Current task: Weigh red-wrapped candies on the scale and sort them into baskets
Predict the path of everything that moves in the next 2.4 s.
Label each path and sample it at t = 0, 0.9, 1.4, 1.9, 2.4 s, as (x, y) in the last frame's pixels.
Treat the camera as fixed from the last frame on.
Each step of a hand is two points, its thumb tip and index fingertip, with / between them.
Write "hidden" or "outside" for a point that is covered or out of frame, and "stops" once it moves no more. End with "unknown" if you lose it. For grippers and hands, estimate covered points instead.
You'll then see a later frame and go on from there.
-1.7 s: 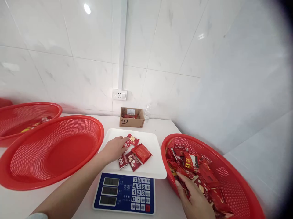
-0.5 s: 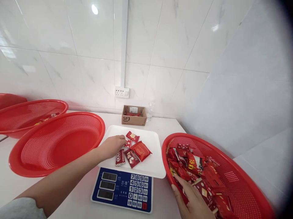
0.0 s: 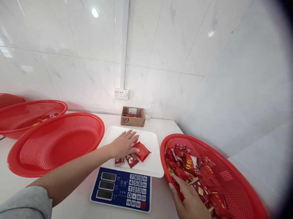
red candy with white dots: (124, 144) (119, 145) stops
left hand: (139, 149)/(139, 137) (141, 159)/(142, 146) (145, 171)/(148, 153) (144, 162)/(146, 154) (139, 154)/(145, 153)

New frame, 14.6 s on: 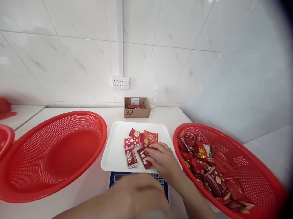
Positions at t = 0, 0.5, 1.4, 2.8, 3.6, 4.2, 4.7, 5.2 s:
narrow dark red candy with white lettering: (131, 158) (138, 161) (139, 158) (141, 160) stops
right hand: (149, 156)/(145, 151) (152, 163)/(147, 156) (153, 161)/(148, 158) (150, 151)/(149, 142) (147, 153)/(147, 142) (147, 153)/(147, 142) (161, 157)/(159, 144) (172, 160)/(170, 149)

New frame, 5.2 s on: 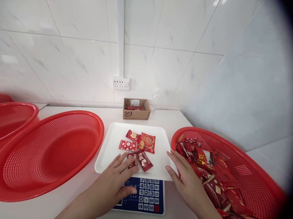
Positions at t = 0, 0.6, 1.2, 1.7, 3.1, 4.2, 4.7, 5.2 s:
narrow dark red candy with white lettering: (132, 161) (125, 159) (82, 147) (72, 165) (72, 165) (72, 165) hidden hidden
red candy with white dots: (128, 145) (128, 145) (128, 145) (131, 149) (87, 155) stops
small red candy with yellow label: (133, 136) (133, 136) (133, 136) (133, 136) (124, 140) (74, 147) stops
maroon candy packet: (144, 161) (144, 161) (144, 161) (144, 161) (144, 161) (143, 173) (85, 143) (70, 165)
left hand: (135, 189)/(142, 168) (125, 166)/(128, 170) (90, 143)/(91, 139) (129, 152)/(133, 146) (119, 146)/(128, 141) (142, 177)/(143, 173) (89, 142)/(90, 138) (149, 169)/(154, 150)

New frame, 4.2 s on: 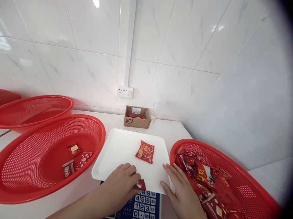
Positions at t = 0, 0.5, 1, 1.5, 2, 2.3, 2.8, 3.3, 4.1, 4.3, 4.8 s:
maroon candy packet: (140, 184) (85, 146) (66, 168) stops
square bright red packet with gold print: (145, 152) (145, 152) (145, 152) (142, 161) (126, 157) (97, 146) (84, 146) stops
left hand: (138, 187)/(140, 184) (90, 145)/(91, 142) (146, 180)/(152, 160) (142, 181)/(144, 171) (121, 155)/(127, 156) (87, 143)/(91, 140) (99, 159)/(103, 148) (108, 155)/(112, 144) (117, 158)/(124, 149) (117, 159)/(125, 151) (116, 156)/(123, 148)

